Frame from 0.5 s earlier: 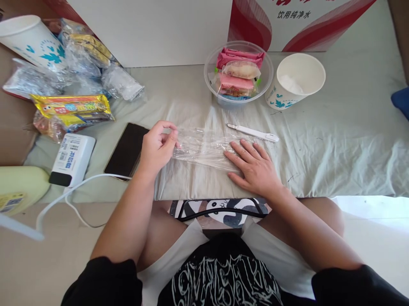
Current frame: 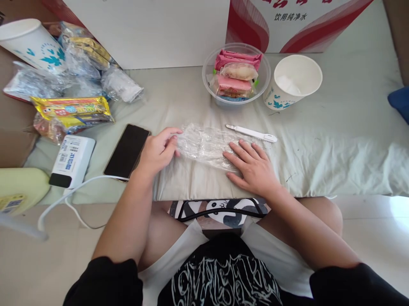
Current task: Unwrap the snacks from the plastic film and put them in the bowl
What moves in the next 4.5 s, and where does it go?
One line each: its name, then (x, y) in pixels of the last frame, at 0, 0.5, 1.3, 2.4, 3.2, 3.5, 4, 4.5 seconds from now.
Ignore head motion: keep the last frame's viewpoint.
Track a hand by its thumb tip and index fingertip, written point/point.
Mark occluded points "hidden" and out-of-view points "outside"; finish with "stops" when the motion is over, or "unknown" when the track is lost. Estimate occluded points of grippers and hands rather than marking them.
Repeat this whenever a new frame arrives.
clear plastic film: (208, 147) (207, 148) (213, 151) (202, 158) (222, 178) (226, 178) (231, 174) (225, 165)
left hand: (176, 140)/(181, 135) (182, 144)/(177, 133) (210, 153)/(216, 150) (229, 196)/(232, 191) (203, 165)/(208, 162) (211, 158)/(218, 157) (215, 164)/(218, 158) (209, 157)/(217, 150)
right hand: (228, 171)/(222, 154) (228, 171)/(223, 153) (227, 171)/(222, 153) (248, 197)/(233, 193) (244, 194)/(243, 196) (236, 182)/(236, 185) (245, 164)/(242, 157) (234, 180)/(221, 176)

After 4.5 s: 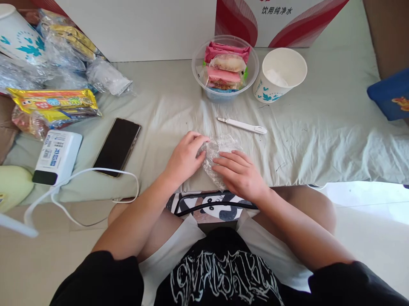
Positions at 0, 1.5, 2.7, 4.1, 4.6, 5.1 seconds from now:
clear plastic film: (217, 157) (223, 153) (219, 160) (298, 101) hidden hidden
left hand: (201, 151)/(209, 144) (210, 155)/(205, 161) (217, 163)/(214, 154) (212, 152)/(213, 147) (208, 151)/(207, 153) (197, 152)/(203, 155)
right hand: (226, 172)/(213, 168) (238, 155)/(236, 151) (230, 159)/(226, 164) (281, 116)/(292, 109) (258, 83)/(263, 79) (213, 18)/(213, 18)

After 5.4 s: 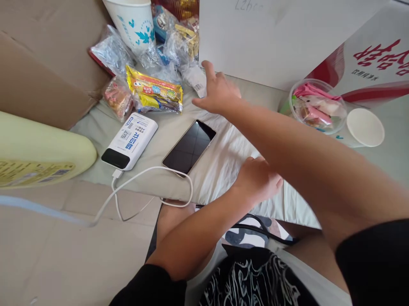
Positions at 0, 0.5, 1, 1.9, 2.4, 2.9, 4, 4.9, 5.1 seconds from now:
clear plastic film: (194, 78) (219, 92) (281, 170) (273, 163) (276, 165) (278, 168) (298, 159) (296, 160) (283, 149)
white snack packet: (196, 80) (219, 92) (280, 170) (270, 153) (273, 156) (277, 160) (298, 156) (296, 158) (284, 147)
left hand: (278, 175)/(275, 176) (270, 171)/(271, 171) (292, 140)/(279, 136) (267, 127)/(270, 137) (284, 135)/(275, 144) (296, 145)/(278, 147) (307, 172)/(298, 161) (300, 162)/(284, 160) (286, 152)/(268, 131)
right hand: (191, 99)/(200, 74) (222, 108)/(231, 106) (267, 194)/(285, 165) (282, 180)/(281, 169) (277, 190)/(280, 173) (271, 193)/(265, 184) (293, 164)/(293, 148) (305, 161)/(298, 149) (315, 162)/(315, 152)

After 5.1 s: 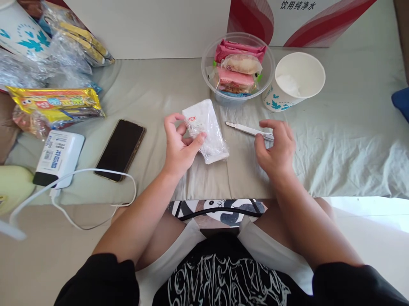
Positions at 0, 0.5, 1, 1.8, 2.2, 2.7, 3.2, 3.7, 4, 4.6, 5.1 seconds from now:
clear plastic film: (205, 133) (201, 130) (211, 133) (194, 120) (180, 116) (223, 147) (220, 149) (217, 160) (202, 165) (213, 153) (211, 149)
white snack packet: (206, 131) (200, 128) (212, 132) (192, 117) (178, 115) (221, 144) (218, 150) (220, 154) (215, 158) (250, 138) outside
white utility knife: (250, 130) (248, 141) (241, 135) (219, 140) (238, 133) (253, 133) stops
left hand: (206, 136)/(187, 117) (200, 128)/(184, 120) (217, 143)/(203, 124) (196, 129)/(177, 110) (175, 121)/(152, 105) (216, 151)/(210, 128) (170, 131)/(172, 125) (193, 142)/(195, 138) (188, 129)/(182, 134) (187, 120)/(182, 128) (190, 127)/(187, 133)
right hand: (255, 136)/(254, 125) (246, 147)/(240, 148) (240, 145)/(231, 144) (226, 150)/(224, 159) (242, 142)/(238, 142) (244, 158)/(234, 142) (278, 132)/(279, 128) (254, 150)/(249, 146) (224, 167)/(216, 160) (245, 148)/(240, 137) (259, 19)/outside

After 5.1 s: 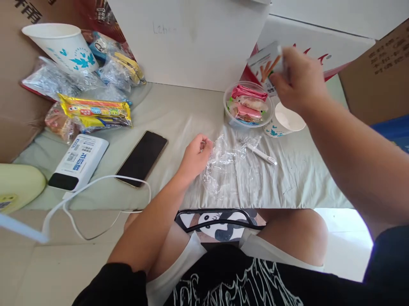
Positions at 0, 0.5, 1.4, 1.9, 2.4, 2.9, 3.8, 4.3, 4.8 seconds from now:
clear plastic film: (228, 162) (222, 162) (217, 157) (219, 171) (226, 160) (239, 164) (246, 173) (255, 174) (250, 178)
white snack packet: (266, 64) (246, 94) (253, 98) stops
left hand: (212, 142)/(209, 147) (219, 149)/(216, 153) (222, 148)/(215, 151) (217, 141)/(208, 147) (185, 123)/(180, 125) (210, 172)/(214, 175) (212, 162)/(210, 163) (206, 147)/(200, 147) (206, 143)/(195, 145)
right hand: (269, 81)/(261, 64) (246, 95)/(247, 93) (244, 136)/(240, 119) (244, 178)/(252, 183) (262, 173)/(271, 187) (268, 176)/(271, 184) (279, 166)/(274, 165) (308, 178)/(292, 174) (314, 167)/(293, 171)

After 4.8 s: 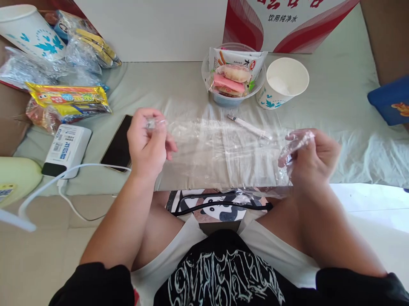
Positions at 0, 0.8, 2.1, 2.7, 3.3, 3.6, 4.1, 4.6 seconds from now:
clear plastic film: (225, 153) (225, 146) (222, 154) (223, 146) (224, 145) (224, 141) (220, 133) (229, 155)
left hand: (167, 116)/(162, 122) (192, 122)/(188, 119) (185, 126)/(175, 114) (183, 118)/(176, 119) (175, 123)/(173, 121) (174, 114)/(175, 120) (182, 129)/(177, 110) (186, 132)/(176, 137)
right hand: (301, 132)/(281, 142) (269, 123)/(270, 124) (256, 136)/(262, 134) (264, 122)/(267, 129) (271, 119)/(274, 119) (292, 111)/(275, 128) (259, 130)/(265, 123) (273, 139)/(274, 148)

